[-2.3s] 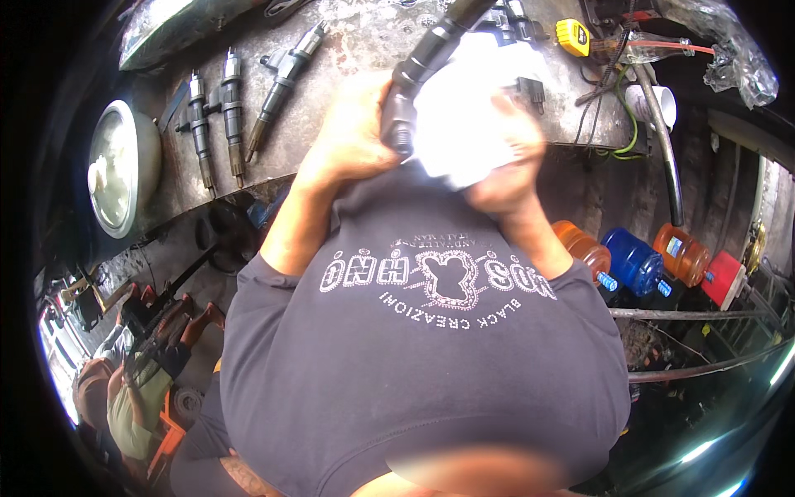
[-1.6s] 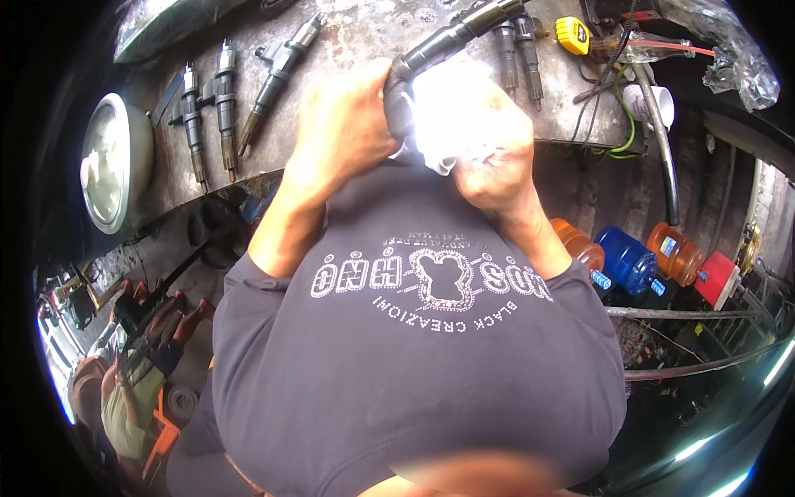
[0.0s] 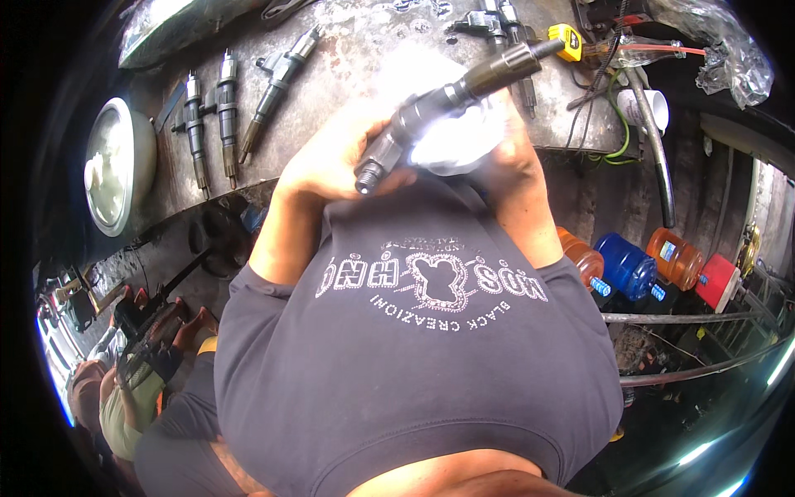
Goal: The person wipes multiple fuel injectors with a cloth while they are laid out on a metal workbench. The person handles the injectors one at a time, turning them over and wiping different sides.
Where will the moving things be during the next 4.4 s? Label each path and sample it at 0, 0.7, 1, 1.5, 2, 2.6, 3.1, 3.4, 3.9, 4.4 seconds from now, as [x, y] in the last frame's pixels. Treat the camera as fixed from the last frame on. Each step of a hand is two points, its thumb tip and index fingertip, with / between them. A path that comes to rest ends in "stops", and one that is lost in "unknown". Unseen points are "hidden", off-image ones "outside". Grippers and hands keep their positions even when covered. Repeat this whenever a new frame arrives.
dark metal fuel injector: [447, 102] [386, 64] [395, 44] [384, 89] [326, 62] [356, 53] [398, 78] [401, 153] [395, 90] [381, 92]
white cloth: [450, 122] [433, 112] [423, 117] [434, 130] [421, 106] [434, 89] stops
left hand: [405, 172]/[406, 134] [397, 127]/[391, 102] [389, 107]/[376, 82] [395, 104]/[405, 120] [359, 87]/[361, 85] [388, 94]/[379, 88] [384, 126]/[365, 101] [339, 128]/[342, 110] [286, 91]/[255, 80] [291, 91]/[271, 103]
right hand: [455, 109]/[432, 97] [423, 98]/[410, 85] [416, 118]/[401, 108] [437, 130]/[421, 129] [441, 97]/[435, 48] [410, 84]/[417, 26] [487, 45]/[443, 45] [414, 157]/[399, 153] [393, 126]/[376, 106] [381, 134]/[369, 116]

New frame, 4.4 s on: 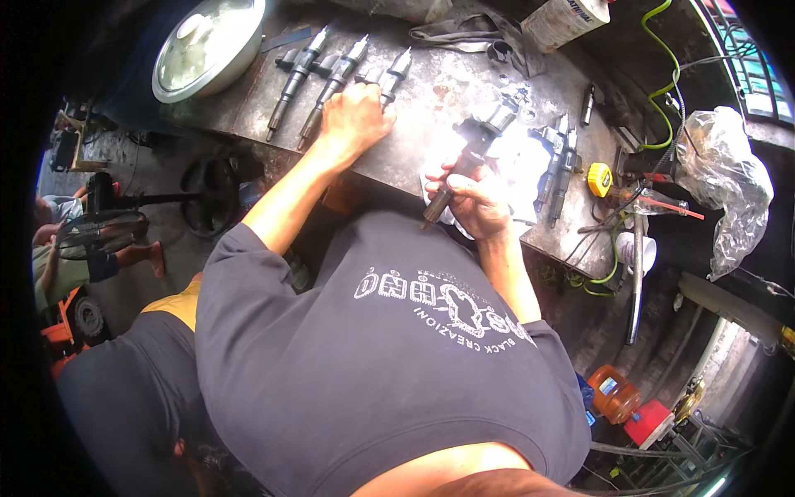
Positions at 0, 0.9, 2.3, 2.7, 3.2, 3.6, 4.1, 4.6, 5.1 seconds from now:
dark metal fuel injector: [473, 152] [463, 154] [412, 115] stops
white cloth: [497, 171] [497, 171] [497, 171] [497, 171] [500, 179] [495, 150] [512, 148] [571, 199] [524, 172]
left hand: [392, 105]/[370, 103] [381, 110]/[360, 100] [393, 158]/[372, 158] [401, 157]/[384, 137] [484, 225]/[510, 150] [477, 141]/[479, 122] [474, 154]/[482, 131] [502, 196]/[528, 165] [476, 181]/[508, 140]
right hand: [452, 183]/[449, 164] [448, 178]/[443, 162] [398, 131]/[401, 143] [414, 146]/[422, 154] [519, 241]/[516, 247] [550, 265]/[547, 268] [540, 257]/[539, 258] [532, 214]/[555, 190] [534, 195]/[545, 196]

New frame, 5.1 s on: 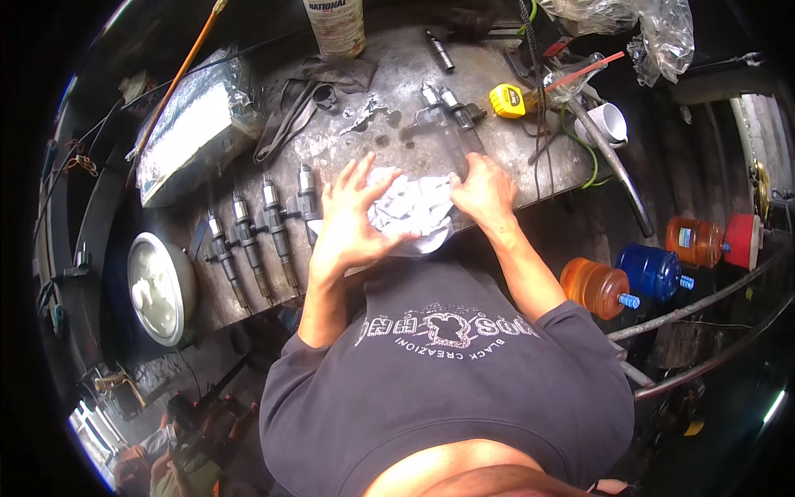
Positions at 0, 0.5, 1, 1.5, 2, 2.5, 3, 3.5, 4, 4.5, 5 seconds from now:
dark metal fuel injector: [447, 130] [439, 145] [457, 211] [385, 56] [442, 11] [453, 9] [450, 26] [451, 55] [452, 31] [432, 10] [444, 45]
metal pump lever: [612, 162] [612, 162] [612, 162] [597, 143] [587, 152] [583, 149] [578, 152] [575, 154] [592, 148] [586, 150] [580, 152]
left hand: [395, 222]/[385, 170] [352, 91]/[336, 82] [449, 220]/[462, 220] [377, 21]/[393, 35] outside outside outside/[467, 3] [439, 14]/[466, 36] outside/[466, 12] outside [436, 3]/[459, 22]
right hand: [460, 175]/[471, 164] [463, 169]/[463, 177] [506, 211]/[498, 192] [607, 186]/[615, 189] [597, 195]/[606, 192] [592, 197]/[603, 195] [585, 198]/[597, 190] [579, 198]/[590, 191] [600, 190]/[610, 184] [598, 196]/[608, 192] [587, 195]/[600, 189]

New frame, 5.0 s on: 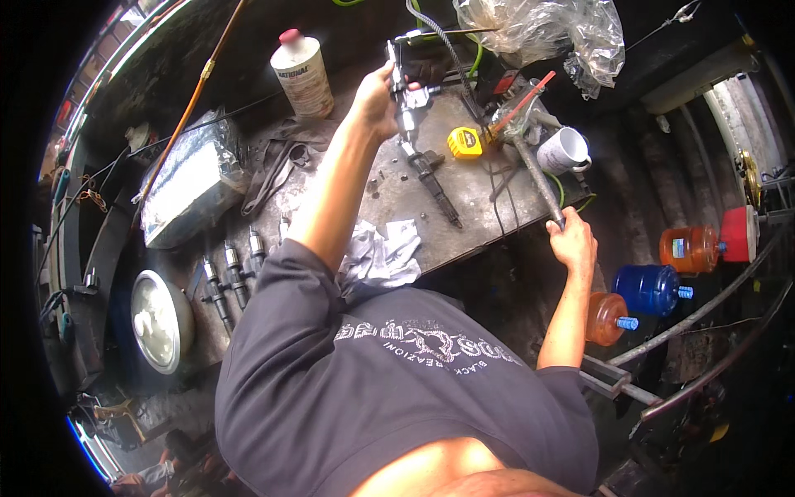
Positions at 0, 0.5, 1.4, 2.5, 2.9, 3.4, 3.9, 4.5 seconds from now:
white cloth: [379, 256] [379, 256] [389, 162] [343, 145] [333, 138] [355, 158] [345, 158] [358, 161]
dark metal fuel injector: [401, 99] [362, 159] [393, 222] [368, 167] [358, 143] hidden hidden hidden
metal pump lever: [540, 183] [571, 181] stops
left hand: [387, 61]/[409, 76] [338, 122]/[369, 131] [390, 178]/[406, 182] [352, 132]/[347, 115] [296, 114]/[336, 91] [330, 179]/[344, 137] [359, 165]/[355, 141] [341, 158]/[349, 151]
right hand: [553, 224]/[566, 217] [509, 236]/[518, 216] [408, 158]/[392, 149] [390, 131]/[368, 123] [374, 196]/[365, 176] [358, 232]/[349, 221] [343, 227]/[352, 212] [364, 237]/[361, 208]

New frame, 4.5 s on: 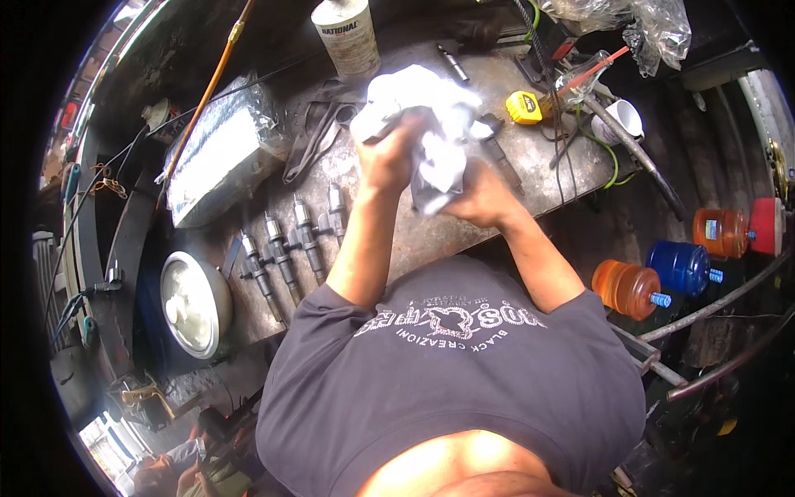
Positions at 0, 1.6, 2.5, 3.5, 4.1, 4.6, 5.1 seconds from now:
white cloth: [425, 118] [496, 170] [473, 130] [385, 111] [425, 126] [434, 111] [449, 107]
dark metal fuel injector: hidden [447, 139] [436, 126] [390, 131] [421, 163] [417, 149] [420, 159]
left hand: [414, 114]/[422, 106] [472, 174]/[479, 151] [476, 134]/[472, 117] [367, 37]/outside [404, 60]/[413, 39] [393, 64]/[410, 54] [413, 66]/[432, 67]
right hand: [432, 200]/[426, 168] [462, 183]/[463, 144] [449, 186]/[451, 166] [483, 168]/[451, 125] [446, 221]/[429, 216] [434, 184]/[438, 167] [435, 188]/[442, 182]

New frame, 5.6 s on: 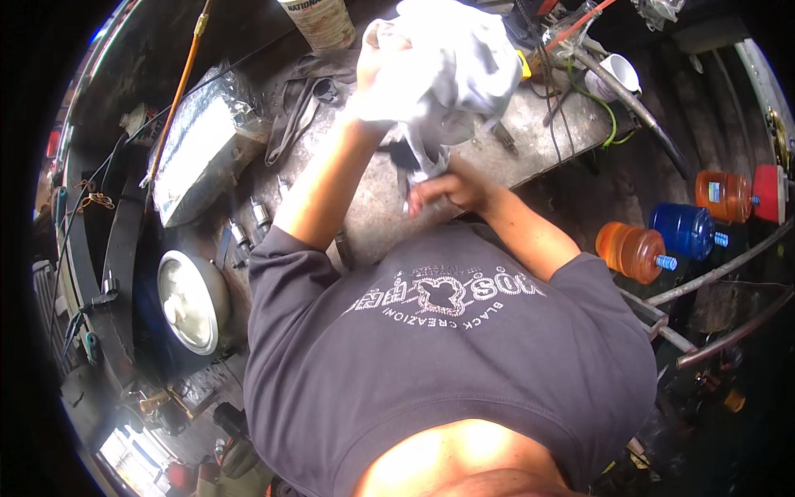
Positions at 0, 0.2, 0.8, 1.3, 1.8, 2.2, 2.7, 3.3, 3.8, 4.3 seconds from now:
white cloth: [445, 75] [437, 63] [402, 59] [457, 111] [485, 131] [469, 76] [427, 105] [421, 114] [371, 98] [387, 123]
dark metal fuel injector: [404, 137] [406, 131] [412, 114] [433, 105] [471, 97] [517, 94] [469, 124] [431, 147] [415, 143] [439, 117]
left hand: [418, 40]/[430, 47] [411, 29]/[422, 32] [359, 41]/[369, 33] [442, 84]/outside [468, 106]/[477, 67] [414, 36]/[412, 14] [432, 101]/[427, 64] [372, 53]/[382, 36] [332, 43]/[358, 33] [408, 114]/[386, 71]
right hand: [420, 199]/[406, 188] [427, 155]/[431, 144] [445, 178]/[444, 177] [472, 165]/[464, 147] [494, 178]/[492, 171] [516, 185]/[510, 162] [485, 205]/[478, 190] [459, 222]/[439, 200] [460, 213]/[458, 188] [469, 197]/[464, 183]

